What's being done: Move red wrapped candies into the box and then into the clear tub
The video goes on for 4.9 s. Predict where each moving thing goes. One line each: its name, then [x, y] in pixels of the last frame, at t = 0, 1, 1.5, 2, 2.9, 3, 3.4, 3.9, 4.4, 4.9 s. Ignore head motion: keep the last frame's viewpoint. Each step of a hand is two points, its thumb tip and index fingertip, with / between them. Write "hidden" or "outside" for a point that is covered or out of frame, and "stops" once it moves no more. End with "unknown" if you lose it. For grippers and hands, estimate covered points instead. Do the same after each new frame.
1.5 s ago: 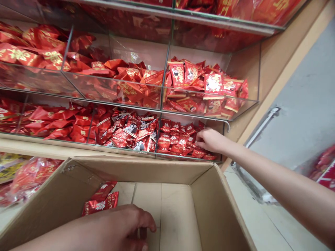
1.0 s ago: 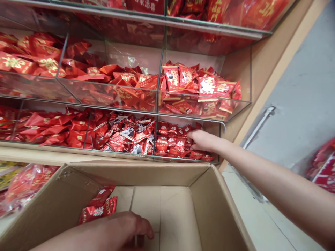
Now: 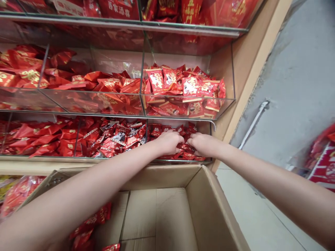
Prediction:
left hand: [179, 151]/[182, 145] [163, 147]/[166, 150] [159, 154]/[166, 153] [161, 155]/[169, 154] [162, 155]/[168, 156] [162, 155]/[168, 156] [162, 155]/[166, 158] [162, 155]/[166, 157] [162, 155]/[166, 157] [166, 147]/[170, 148]
right hand: [196, 151]/[191, 146] [182, 143]/[182, 145] [177, 133]/[174, 133] unknown

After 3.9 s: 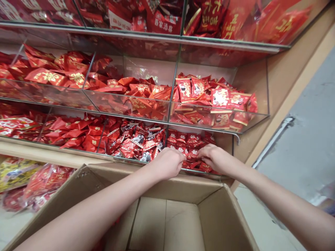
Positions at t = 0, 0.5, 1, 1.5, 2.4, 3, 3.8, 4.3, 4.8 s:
red wrapped candy with white character: hidden hidden hidden hidden hidden hidden [187, 158] [196, 151] [174, 160]
left hand: [181, 161]/[184, 163] [181, 161]/[184, 163] [186, 154]/[188, 154] unknown
right hand: [203, 156]/[199, 158] [208, 141]/[204, 142] [207, 157]/[207, 157] [209, 158]/[209, 161] [198, 152]/[194, 151] [207, 159]/[202, 160] [191, 157]/[192, 160] [195, 143]/[194, 145] [175, 173]/[175, 168]

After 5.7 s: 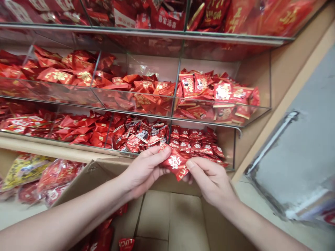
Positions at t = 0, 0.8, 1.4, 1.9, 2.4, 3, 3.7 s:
red wrapped candy with white character: [176, 164] [204, 145] [200, 150] [208, 149] [205, 152] [208, 148] [208, 149]
left hand: [172, 149]/[176, 154] [191, 151]/[188, 151] [199, 155]/[199, 150] [200, 156]/[198, 157] [197, 152]/[199, 153] [193, 155]/[189, 155] [201, 178]/[203, 173]
right hand: [188, 164]/[186, 177] [205, 147]/[206, 147] [203, 154]/[199, 154] [213, 160]/[209, 164] [209, 152]/[204, 151] [210, 154]/[206, 158] [215, 159]/[210, 162]

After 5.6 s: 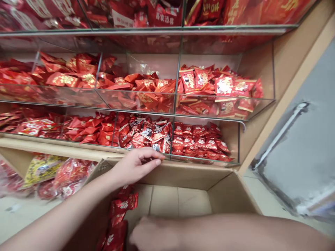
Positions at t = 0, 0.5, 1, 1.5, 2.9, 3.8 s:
red wrapped candy with LUCK lettering: hidden [163, 157] [155, 152] [153, 151] [194, 142] [199, 143]
left hand: [161, 160]/[165, 158] [169, 159]/[171, 156] [162, 156]/[159, 152] [158, 149]/[155, 149] [194, 146]/[194, 142] [199, 148]/[192, 146]
right hand: outside [169, 153]/[169, 144] [160, 155]/[165, 157] [160, 149]/[167, 158] [199, 142]/[199, 143] [207, 145]/[208, 147]

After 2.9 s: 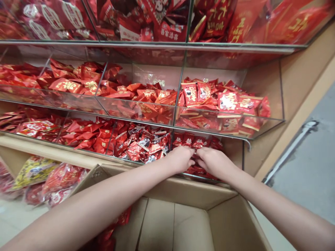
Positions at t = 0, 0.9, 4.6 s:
red wrapped candy with LUCK lettering: [194, 158] [201, 159] [195, 161]
left hand: [194, 163]/[194, 158] [200, 165]/[192, 163] [188, 157]/[191, 156]
right hand: [200, 159]/[200, 159] [209, 163]/[209, 165] unknown

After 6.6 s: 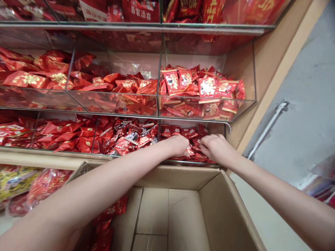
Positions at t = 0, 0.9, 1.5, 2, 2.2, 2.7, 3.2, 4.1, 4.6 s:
left hand: [188, 156]/[184, 151] [197, 150]/[194, 148] [192, 152]/[192, 150] [186, 152]/[182, 148] [184, 149]/[180, 149] [182, 148]/[181, 148] [149, 213]/[151, 217] [174, 148]/[175, 150] [174, 149]/[175, 152]
right hand: [202, 146]/[204, 148] [204, 149]/[201, 145] [204, 149]/[196, 143] [201, 150]/[196, 151] [199, 150]/[197, 150] [207, 144]/[203, 146] unknown

